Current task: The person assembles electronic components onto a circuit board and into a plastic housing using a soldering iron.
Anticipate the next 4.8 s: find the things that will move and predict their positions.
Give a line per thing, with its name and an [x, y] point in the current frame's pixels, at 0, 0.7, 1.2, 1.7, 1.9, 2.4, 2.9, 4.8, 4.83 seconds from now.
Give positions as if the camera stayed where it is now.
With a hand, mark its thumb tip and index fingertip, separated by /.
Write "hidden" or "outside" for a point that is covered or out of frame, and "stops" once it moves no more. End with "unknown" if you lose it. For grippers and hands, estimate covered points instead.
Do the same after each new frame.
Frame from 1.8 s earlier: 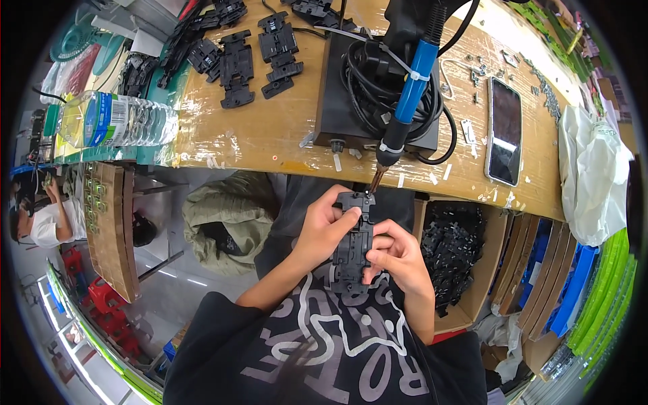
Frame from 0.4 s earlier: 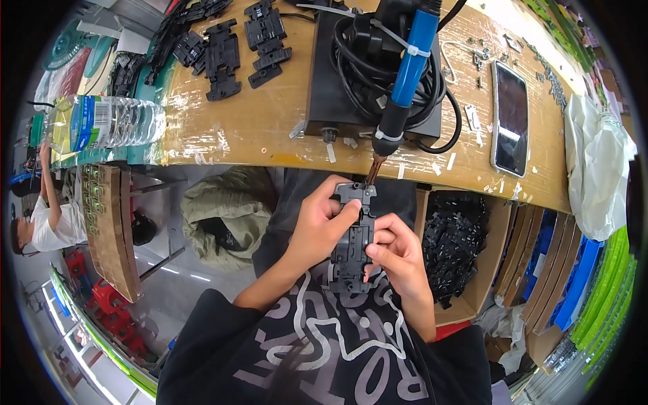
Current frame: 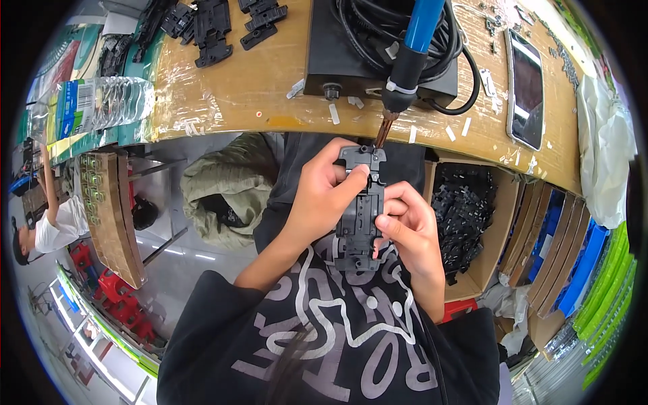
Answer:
black plastic toy car chassis: [360, 209] [359, 207] [360, 208] [360, 209] [354, 202] [434, 182] hidden hidden hidden
black plastic toy car chassis: [213, 24] [213, 24] [213, 24] [213, 24] [213, 24] [213, 24] [215, 23] [232, 161] [233, 169]
left hand: [365, 168]/[363, 158] [364, 166]/[362, 155] [362, 167]/[362, 154] [364, 166]/[365, 152] [355, 162]/[356, 151] [217, 93]/[222, 84] [236, 62]/[215, 36] [183, 136]/[202, 121] [192, 144]/[213, 128]
right hand: [381, 218]/[378, 201] [377, 215]/[377, 200] [380, 213]/[377, 198] [381, 214]/[379, 200] [369, 209]/[372, 198] [445, 184]/[445, 181] [484, 201]/[483, 198] [576, 119]/[576, 116] [577, 127]/[578, 124]

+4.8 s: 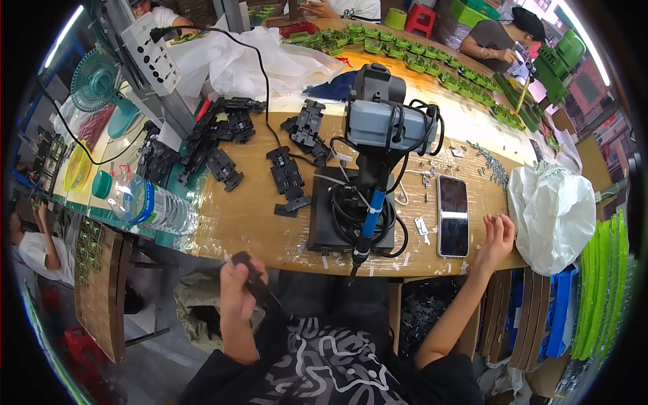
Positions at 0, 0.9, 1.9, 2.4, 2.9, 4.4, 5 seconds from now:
black plastic toy car chassis: [260, 289] [347, 313] [347, 321] [347, 325] [354, 323] [348, 323] [361, 322]
small silver-gray part: hidden [373, 294] [364, 311] [361, 316] [367, 315] [363, 318] [384, 313]
left hand: [240, 269]/[249, 261] [350, 323]/[348, 306] [359, 325]/[354, 313] [356, 329]/[352, 319] [360, 326]/[358, 320] [358, 328]/[350, 324] [369, 324]/[369, 314]
right hand: [500, 218]/[501, 216] [378, 302]/[379, 291] [372, 311]/[373, 295] [370, 318]/[371, 301] [371, 318]/[376, 286] [367, 321]/[370, 308] [384, 316]/[390, 309]

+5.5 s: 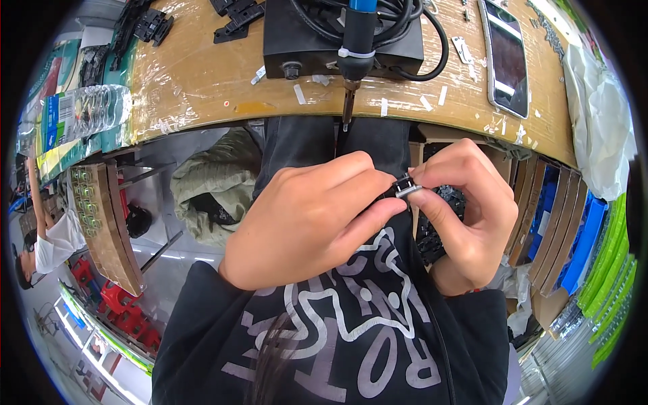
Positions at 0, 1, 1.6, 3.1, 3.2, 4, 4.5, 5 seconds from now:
black plastic toy car chassis: [377, 200] [341, 236] [324, 213] [332, 188] [334, 190] [335, 185] [333, 187] [336, 194]
small silver-gray part: [408, 190] [393, 222] hidden hidden hidden hidden hidden hidden
left hand: [384, 211]/[384, 187] [358, 217]/[366, 214] [344, 184]/[353, 175] [336, 156]/[334, 147] [335, 155]/[333, 147] [338, 149]/[336, 138] [337, 150]/[337, 139] [340, 160]/[339, 152]
right hand: [419, 197]/[430, 185] [391, 221]/[394, 208] [372, 176]/[370, 160] [345, 195]/[347, 169] [345, 195]/[347, 169] [349, 184]/[350, 160] [351, 186]/[351, 161] [351, 194]/[352, 170]

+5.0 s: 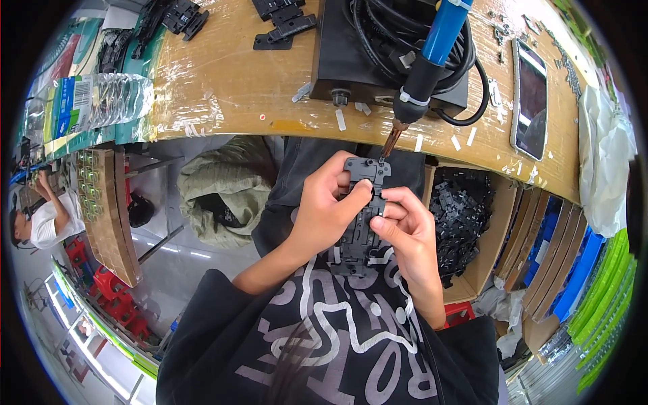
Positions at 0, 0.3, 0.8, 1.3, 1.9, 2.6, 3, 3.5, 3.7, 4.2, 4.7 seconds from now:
black plastic toy car chassis: [360, 218] [360, 216] [433, 199] hidden hidden hidden hidden hidden hidden hidden hidden
black plastic toy car chassis: [283, 12] [283, 12] [283, 12] [272, 16] [252, 0] [261, 7] [197, 57] [348, 170] [385, 197] [390, 223] [390, 203]
small silver-gray part: hidden hidden hidden hidden hidden hidden hidden [498, 175] [486, 206] [448, 216] [426, 193]
left hand: [367, 186]/[367, 177] [367, 182]/[365, 173] [277, 142]/[275, 156] outside outside outside [188, 37]/[148, 20] [355, 217]/[321, 143] [383, 238]/[368, 176] [399, 256]/[413, 207] [381, 233]/[400, 194]
right hand: [375, 220]/[377, 195] [376, 216]/[376, 192] [443, 185]/[444, 177] [457, 202]/[455, 200] [575, 125]/[581, 120] [529, 30]/[532, 31] [543, 53]/[547, 53] [502, 183]/[519, 175] [481, 220]/[506, 212] [450, 224]/[463, 206] [428, 196]/[440, 190]

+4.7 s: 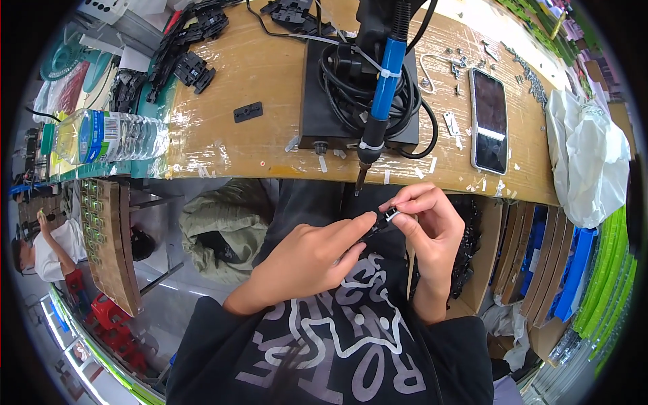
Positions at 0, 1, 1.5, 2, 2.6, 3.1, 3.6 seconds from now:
black plastic toy car chassis: [371, 230] [364, 236] [362, 237] [363, 234] [332, 251] [327, 250] [337, 240]
small silver-gray part: [392, 216] [385, 222] [383, 222] [382, 219] [370, 230] hidden hidden
left hand: [360, 252]/[371, 219] [356, 256]/[367, 226] [353, 256]/[363, 228] [356, 257]/[365, 228] [357, 230]/[373, 242] [347, 219]/[358, 218] [342, 209]/[343, 198]
right hand: [395, 218]/[403, 212] [390, 224]/[397, 220] [387, 223]/[392, 219] [386, 221]/[388, 212] [375, 232]/[372, 223] [369, 221]/[368, 210] [358, 246]/[359, 232]

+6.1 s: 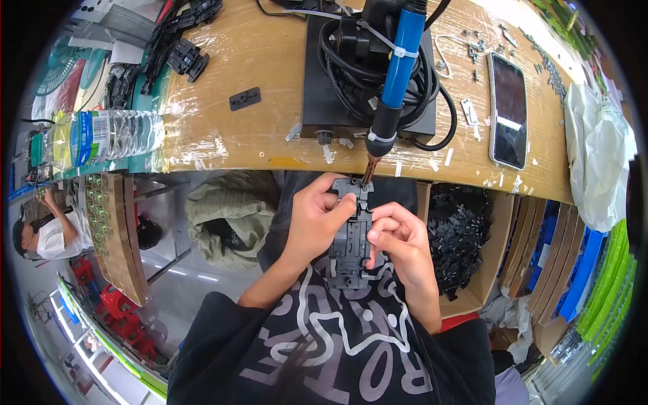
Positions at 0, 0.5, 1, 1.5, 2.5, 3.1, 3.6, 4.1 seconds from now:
black plastic toy car chassis: [350, 234] [351, 233] [350, 240] [351, 237] [460, 224] hidden hidden hidden
left hand: [351, 197]/[353, 187] [351, 196]/[353, 185] [352, 204]/[352, 194] [353, 202]/[354, 192] [244, 154]/[243, 147] unknown
right hand: [372, 234]/[372, 220] [373, 233]/[372, 219] [372, 240]/[371, 227] [373, 239]/[373, 224] [471, 220]/[470, 218] [494, 99]/[524, 87] [488, 104]/[525, 99] [521, 87]/[551, 83]

